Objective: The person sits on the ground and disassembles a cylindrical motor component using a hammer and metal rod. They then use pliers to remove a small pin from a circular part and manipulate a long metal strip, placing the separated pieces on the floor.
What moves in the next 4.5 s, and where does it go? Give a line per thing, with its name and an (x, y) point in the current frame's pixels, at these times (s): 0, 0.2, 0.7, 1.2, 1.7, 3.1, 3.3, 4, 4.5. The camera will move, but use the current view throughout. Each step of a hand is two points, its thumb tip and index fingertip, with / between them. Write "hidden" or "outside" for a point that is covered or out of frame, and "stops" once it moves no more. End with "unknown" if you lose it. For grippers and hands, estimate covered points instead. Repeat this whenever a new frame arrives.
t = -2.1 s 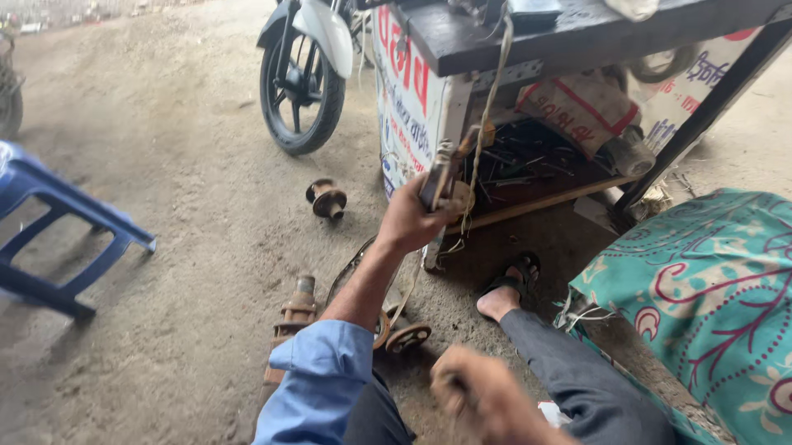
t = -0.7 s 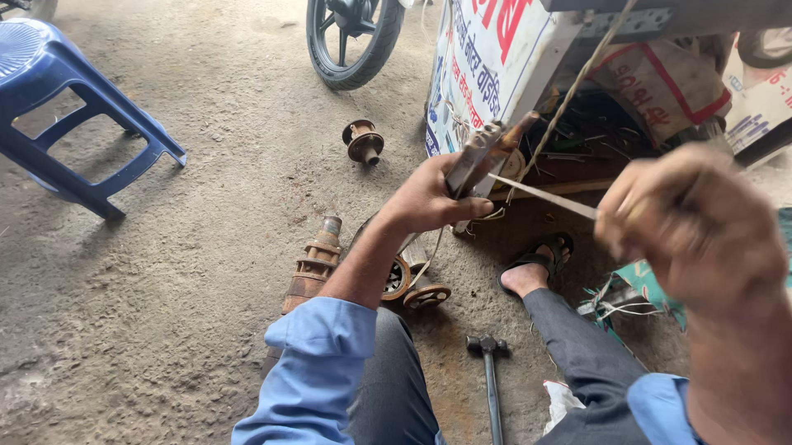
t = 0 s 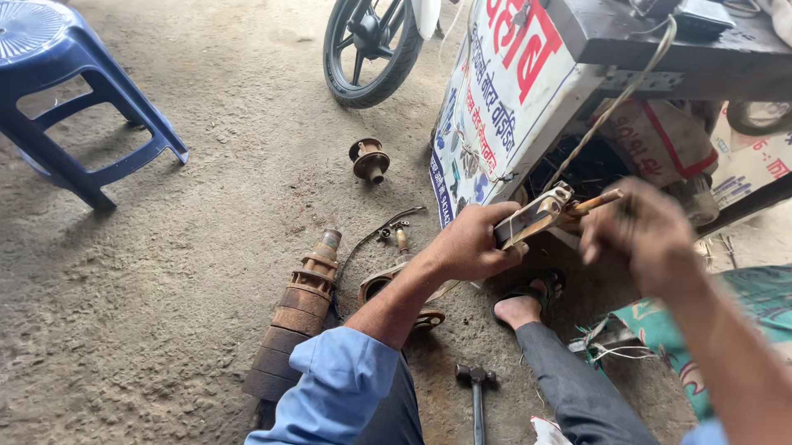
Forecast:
rusty end cap with long metal straps: (476, 247) (482, 253) (449, 254) (411, 226) (427, 226) (437, 225) (434, 226) stops
white string: (557, 210) (527, 263) (449, 218) (376, 176) (436, 191) (436, 180) (437, 189) (429, 186) (433, 182)
left hand: (520, 253)/(526, 224) (522, 256)/(520, 234) (498, 257)/(496, 226) (354, 212)/(343, 207) (445, 209)/(449, 193) (441, 221)/(447, 208) (435, 206)/(439, 197) (446, 218)/(455, 206) (423, 215)/(427, 216)
right hand: (601, 199)/(593, 204) (517, 394)/(519, 378) (516, 183)/(513, 181) (442, 172)/(442, 171) (453, 188)/(458, 180) (440, 212)/(454, 185) (442, 211)/(455, 198) (443, 214)/(437, 206) (474, 150)/(472, 149)

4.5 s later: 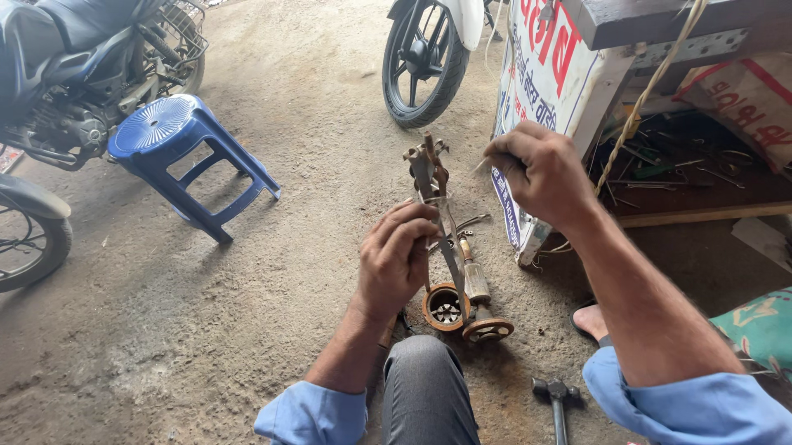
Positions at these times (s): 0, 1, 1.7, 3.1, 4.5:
rusty end cap with long metal straps: (443, 241) (454, 249) (462, 253) stops
white string: (445, 195) (467, 234) (460, 216) (457, 211) (466, 221)
left hand: (431, 226)/(434, 227) (457, 227)/(461, 213) (454, 224)/(457, 215) (448, 213)/(449, 185) (462, 229)/(463, 218)
right hand: (490, 160)/(489, 159) (480, 250)/(477, 245) (456, 240)/(459, 198) (462, 219)/(454, 209) (482, 225)/(472, 213)

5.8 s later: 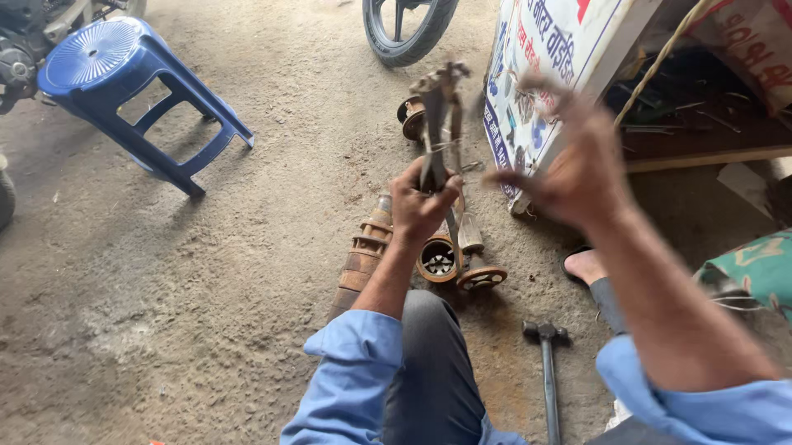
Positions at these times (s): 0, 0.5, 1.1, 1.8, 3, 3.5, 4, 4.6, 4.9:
rusty end cap with long metal straps: (439, 185) (380, 179) (440, 127) (506, 163) (498, 166) (498, 166) (488, 165) (498, 166) (498, 166)
white string: (439, 148) (353, 107) hidden hidden hidden hidden hidden hidden hidden
small segmented thrust bearing: (438, 263) (417, 279) (457, 226) hidden hidden hidden (491, 185) (508, 206) (509, 206)
left hand: (456, 175)/(448, 179) (368, 146)/(374, 156) (328, 95)/(320, 71) (391, 257)/(356, 226) stops
right hand: (494, 182)/(527, 84) (408, 270)/(448, 218) (437, 156)/(459, 134) (495, 175)/(534, 152) (475, 260)/(505, 255) (463, 283)/(497, 264) (490, 206)/(509, 193) (518, 200)/(523, 204) (507, 196)/(514, 201)

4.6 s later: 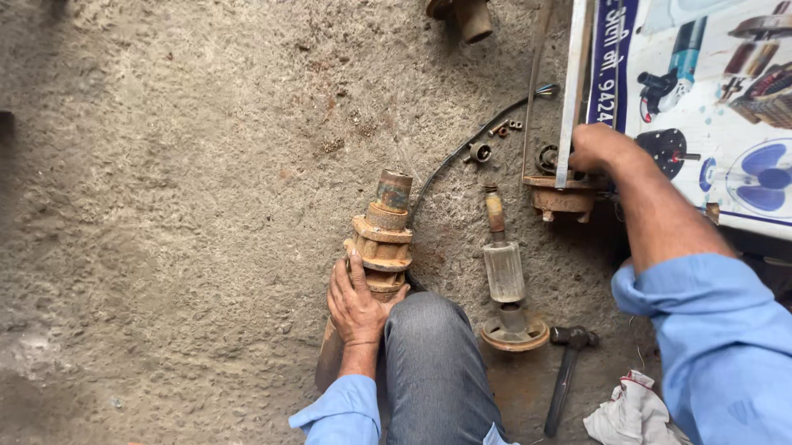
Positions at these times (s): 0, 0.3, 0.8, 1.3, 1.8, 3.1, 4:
small segmented thrust bearing: (552, 159) (556, 162) (585, 142) (595, 233) (516, 249) (464, 247) (546, 375)
left hand: (408, 290)/(352, 254) (407, 290)/(354, 254) (404, 289)/(353, 252) (403, 281)/(349, 246) (405, 279)/(352, 243) (404, 279)/(349, 240) (387, 362)/(366, 303)
right hand: (571, 158)/(574, 157) (559, 151)/(564, 150) (576, 138)/(589, 130) (635, 238)/(586, 211) (556, 242)/(514, 217) (478, 252)/(461, 241) (563, 411)/(545, 368)

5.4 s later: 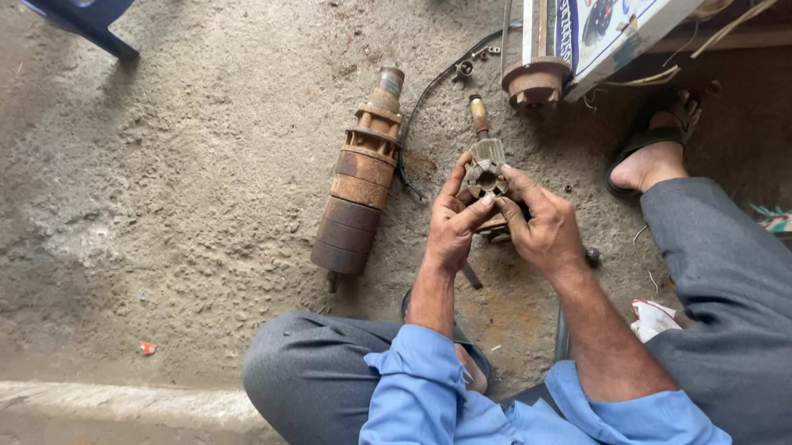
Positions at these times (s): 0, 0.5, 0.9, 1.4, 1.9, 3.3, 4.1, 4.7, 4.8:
rotor with round rusty end plate: (488, 155) (488, 155) (488, 155) (488, 155) (488, 155) (540, 223) (512, 202) (516, 216) (517, 216)
small segmented thrust bearing: (486, 180) (490, 188) (492, 194) (464, 180) (413, 208) (420, 220) stops
left hand: (488, 200)/(469, 153) (495, 207)/(477, 160) (501, 212)/(475, 166) (472, 199)/(450, 166) (419, 210)/(395, 203) (500, 201)/(509, 205) (464, 193)/(485, 198) (527, 232)/(504, 207) (502, 212)/(504, 205)
right hand: (496, 200)/(504, 167) (504, 206)/(504, 177) (512, 204)/(504, 179) (525, 196)/(522, 170) (524, 213)/(546, 206) (526, 250)/(569, 207) (494, 232)/(534, 180) (515, 276)/(533, 217) (520, 276)/(531, 215)

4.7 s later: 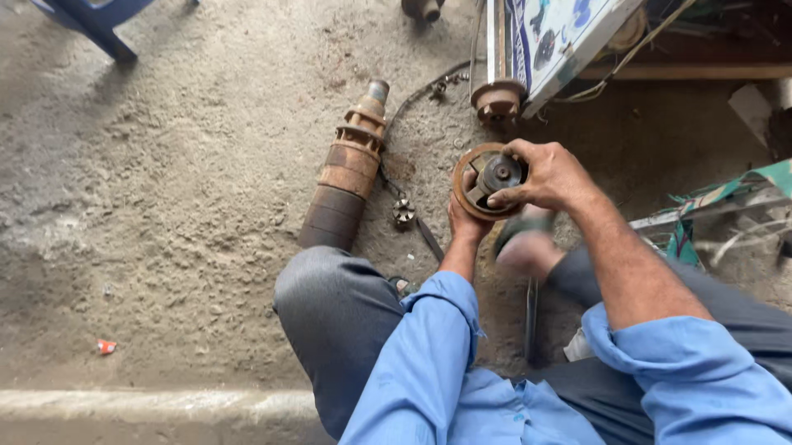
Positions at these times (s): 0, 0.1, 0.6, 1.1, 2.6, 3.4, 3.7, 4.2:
rotor with round rusty end plate: (490, 180) (491, 184) (453, 184) (473, 169) (490, 173) stops
flat metal file: (429, 240) (429, 240) (451, 252) (431, 213) (512, 10) (528, 22) (528, 52) (533, 56)
left hand: (499, 193)/(480, 176) (478, 181)/(479, 181) (458, 190)/(455, 181) (487, 191)/(465, 156) (496, 193)/(483, 160) (493, 187)/(478, 156) (494, 192)/(480, 153) (495, 194)/(471, 155)
right hand: (495, 205)/(505, 160) (498, 208)/(503, 161) (448, 260)/(461, 256) (440, 248)/(444, 248) (523, 112)/(527, 110) (539, 122)/(547, 123) (518, 127)/(526, 123) (526, 136)/(530, 128)

